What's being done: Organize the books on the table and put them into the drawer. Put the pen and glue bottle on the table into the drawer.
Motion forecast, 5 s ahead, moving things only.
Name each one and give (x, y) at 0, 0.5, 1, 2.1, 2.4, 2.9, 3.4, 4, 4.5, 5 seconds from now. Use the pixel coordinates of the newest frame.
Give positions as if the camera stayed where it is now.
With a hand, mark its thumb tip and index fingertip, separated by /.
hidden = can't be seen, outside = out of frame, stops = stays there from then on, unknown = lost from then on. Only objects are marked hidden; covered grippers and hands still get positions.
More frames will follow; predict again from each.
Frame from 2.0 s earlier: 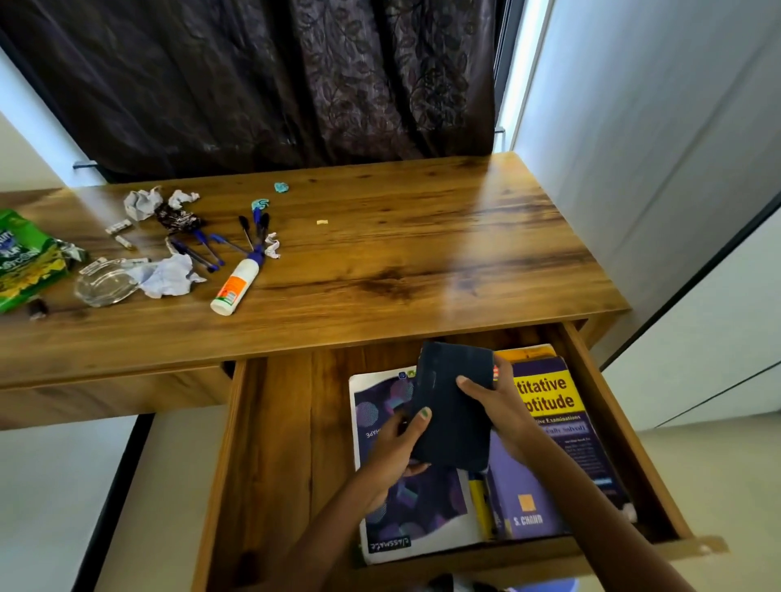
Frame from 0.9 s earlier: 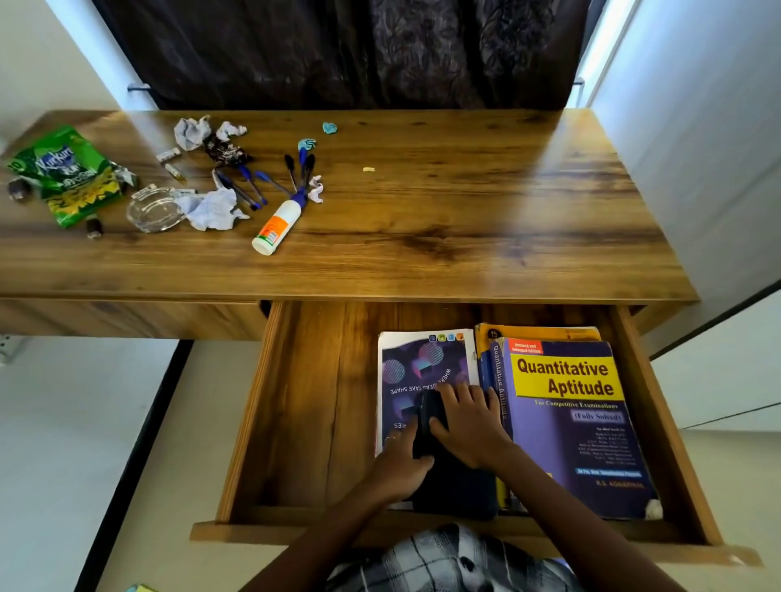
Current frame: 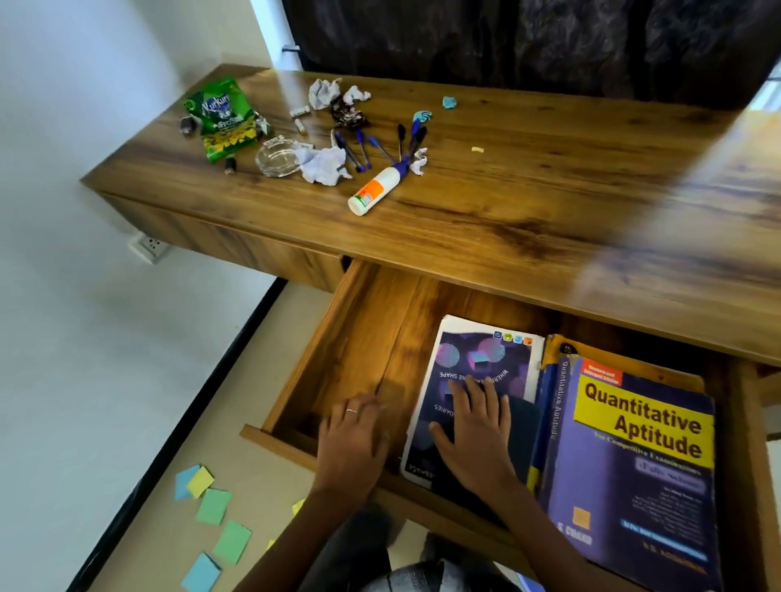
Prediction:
dark blue diary: (486, 454) (511, 464) (511, 464) (511, 464) (511, 464) hidden hidden hidden hidden hidden
bunch of blue and black pens: (379, 148) (379, 148) (379, 148) (379, 148) (379, 148) (379, 148) (379, 148) (412, 136) (369, 95) (308, 102)
left hand: (387, 426)/(385, 395) (323, 360)/(310, 321) (310, 354)/(322, 325) (275, 271)/(291, 239) (248, 226)/(258, 193) (280, 156)/(288, 133) (327, 103)/(336, 89) (336, 102)/(346, 93) (331, 94)/(346, 94) (326, 81)/(335, 77)
right hand: (429, 415)/(452, 373) (331, 370)/(349, 333) (287, 338)/(317, 317) (281, 269)/(307, 248) (238, 220)/(265, 199) (302, 149)/(324, 138) (402, 134)/(419, 122) (413, 135)/(421, 137) (370, 97)/(368, 101) (326, 82)/(332, 70)

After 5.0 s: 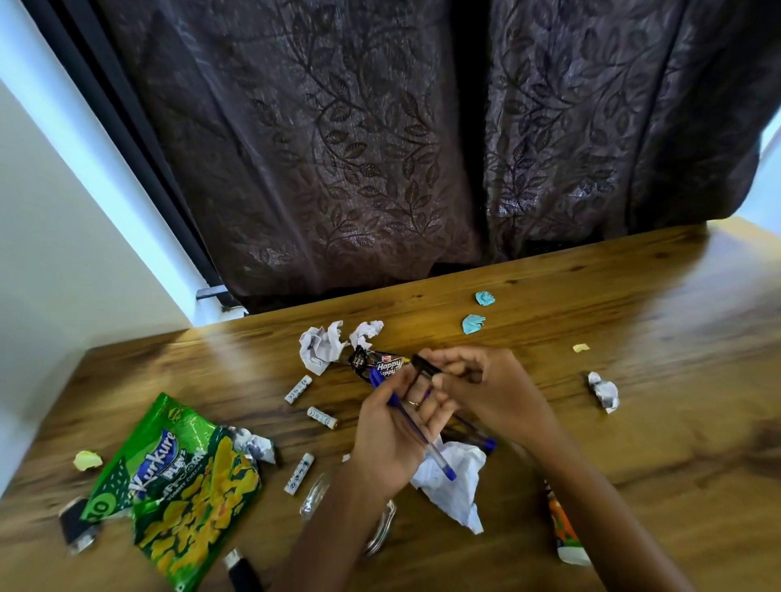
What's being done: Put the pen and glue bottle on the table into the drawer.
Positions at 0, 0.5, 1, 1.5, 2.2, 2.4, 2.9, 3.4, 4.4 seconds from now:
bunch of blue and black pens: (415, 422) (417, 431) (415, 433) (417, 435) (416, 435) (413, 434) (420, 431) (393, 428) (393, 429)
black-capped ballpoint pen: (489, 379) (488, 378) (487, 377) (448, 387) (428, 429) (425, 429) (426, 428) hidden hidden
blue-capped ballpoint pen: (481, 405) (481, 405) (481, 405) (479, 401) (477, 396) (471, 384) (439, 420) (404, 420) hidden
left hand: (412, 370)/(435, 362) (416, 383)/(439, 364) (421, 386)/(436, 364) (415, 387)/(435, 379) (417, 393)/(429, 371) (413, 394)/(428, 370) (419, 388)/(436, 377) (387, 384)/(393, 362) (397, 393)/(405, 373)
right hand: (435, 380)/(425, 354) (471, 357)/(448, 343) (495, 380)/(489, 379) (444, 387)/(438, 364) (479, 399)/(467, 387) (477, 386)/(464, 376) (426, 398)/(413, 378) (464, 403)/(455, 393) (422, 406)/(410, 396)

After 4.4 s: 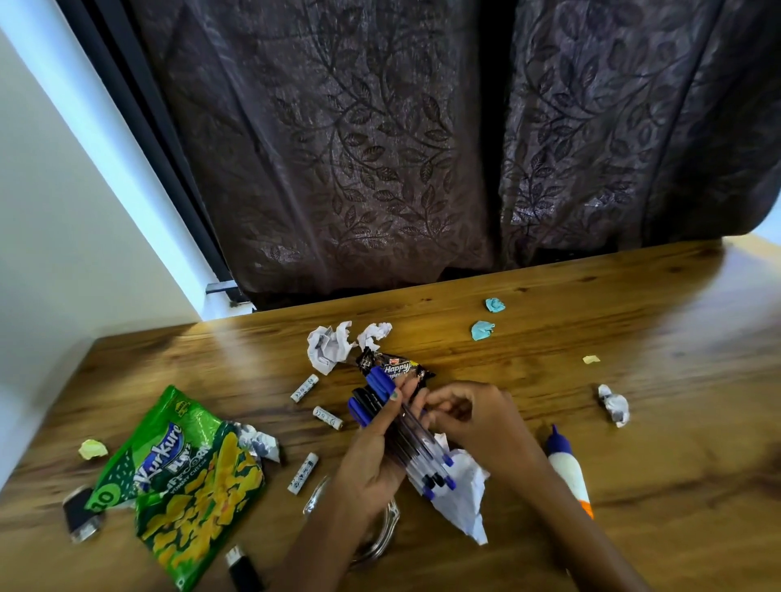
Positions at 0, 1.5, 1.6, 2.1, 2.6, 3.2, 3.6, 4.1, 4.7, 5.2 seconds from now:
bunch of blue and black pens: (400, 433) (379, 431) (376, 431) (363, 449) (393, 506) outside outside outside outside outside
black-capped ballpoint pen: hidden (436, 441) (435, 439) (440, 443) (431, 471) outside outside hidden hidden outside
left hand: (406, 397)/(414, 377) (387, 401)/(392, 385) (386, 401)/(389, 383) (372, 418)/(372, 398) (405, 462)/(414, 440) outside outside outside outside outside
right hand: (430, 411)/(419, 401) (455, 433)/(447, 430) (454, 430)/(449, 434) (439, 443)/(438, 444) (426, 463)/(416, 457) outside outside outside outside outside

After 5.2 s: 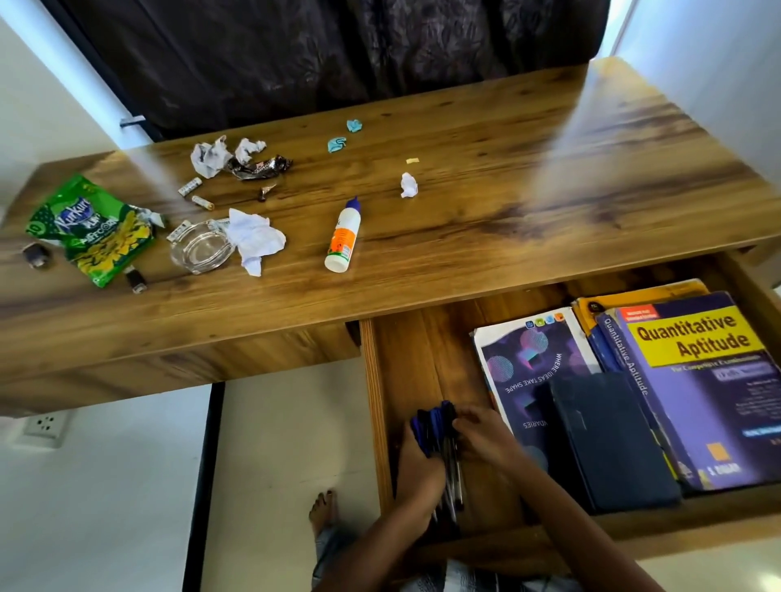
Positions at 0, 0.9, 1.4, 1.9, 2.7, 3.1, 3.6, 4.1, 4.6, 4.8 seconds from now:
bunch of blue and black pens: (441, 461) (450, 465) (436, 474) (429, 482) (429, 483) (419, 465) stops
white and orange glue bottle: (344, 237) (344, 237) (344, 237) (344, 237) (344, 237) (344, 237) (344, 238) (356, 242) (445, 345) (474, 412)
left hand: (440, 447)/(425, 414) (430, 442)/(432, 397) (417, 422)/(423, 411) (415, 426)/(407, 413) (421, 419)/(429, 388) (411, 399)/(406, 370) (399, 396)/(375, 354) (397, 392)/(374, 351) stops
right hand: (456, 425)/(446, 417) (465, 437)/(449, 411) (459, 453)/(446, 413) (446, 462)/(429, 412) (461, 466)/(442, 411) (448, 422)/(434, 411) (334, 248)/(343, 219) (354, 269)/(350, 254) (441, 378)/(432, 358) (475, 448)/(467, 423)

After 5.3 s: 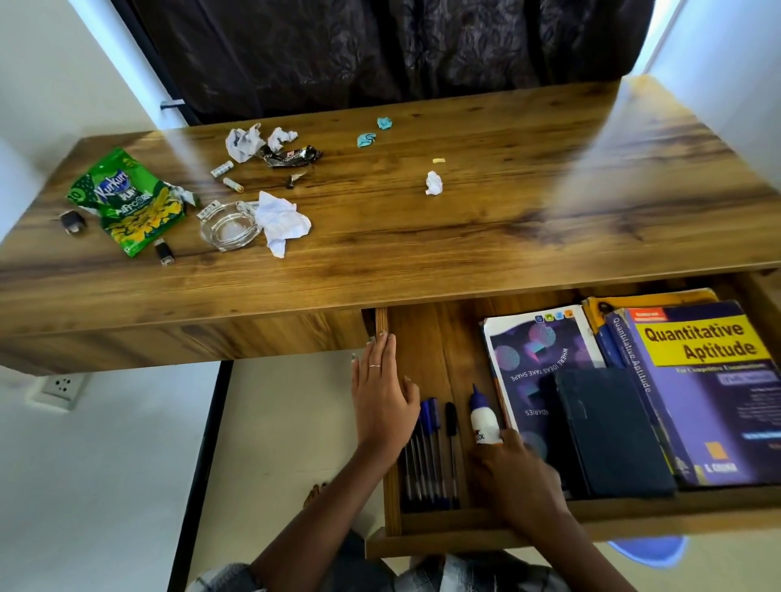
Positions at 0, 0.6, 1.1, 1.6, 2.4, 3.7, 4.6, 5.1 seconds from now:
white and orange glue bottle: (487, 433) (491, 447) (501, 406) (501, 406) (501, 406) hidden hidden hidden
wooden desk drawer: (588, 411) (588, 411) (588, 411) (582, 385) (562, 330) (545, 342) stops
left hand: (405, 380)/(390, 339) (406, 380)/(392, 340) (513, 530)/(497, 435) (506, 486)/(486, 400) (478, 335)/(434, 284) (372, 326)/(364, 296) (196, 299)/(198, 279) (199, 302)/(206, 279)
right hand: (476, 462)/(469, 437) (486, 453)/(495, 412) (513, 461)/(506, 459) (485, 444)/(488, 407) (465, 336)/(484, 270) (446, 329)/(447, 299) (228, 287)/(232, 280) (271, 368)/(282, 356)

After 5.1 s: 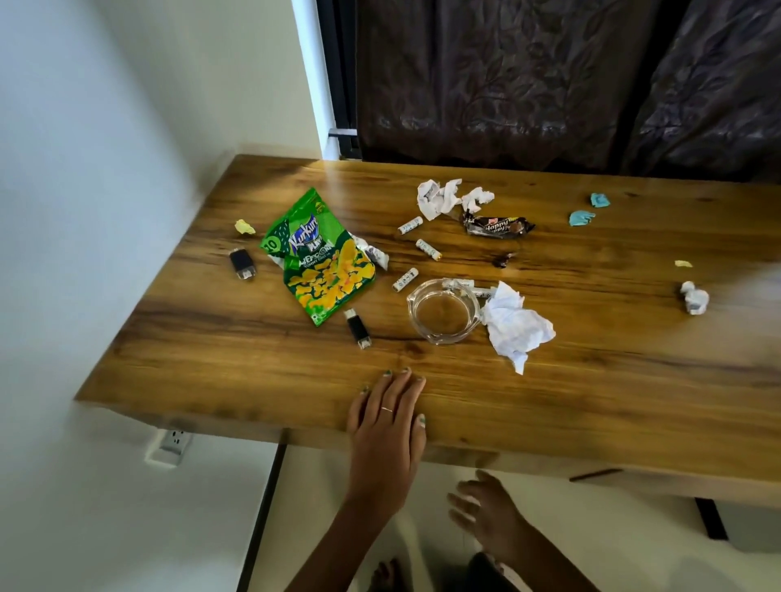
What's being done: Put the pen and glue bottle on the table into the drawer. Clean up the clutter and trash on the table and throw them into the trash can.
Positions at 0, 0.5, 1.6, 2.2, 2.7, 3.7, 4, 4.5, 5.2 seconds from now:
wooden desk drawer: (342, 439) (351, 439) (322, 587) stops
clear glass ashtray: (443, 310) (443, 310) (443, 310) (443, 317) (421, 401) (494, 560) (498, 568) outside outside
left hand: (418, 417)/(419, 382) (429, 443)/(415, 397) outside/(445, 555) (376, 532)/(349, 467) (378, 524)/(357, 464) (452, 586)/(454, 511) (451, 554)/(477, 498) (482, 588)/(519, 528) (420, 453)/(440, 432)
right hand: (455, 493)/(462, 473) (467, 494)/(477, 469) (441, 508)/(424, 505) (431, 356)/(432, 323) (437, 458)/(419, 437) (489, 586)/(477, 577) outside/(482, 574) outside/(532, 566) (495, 476)/(488, 460)

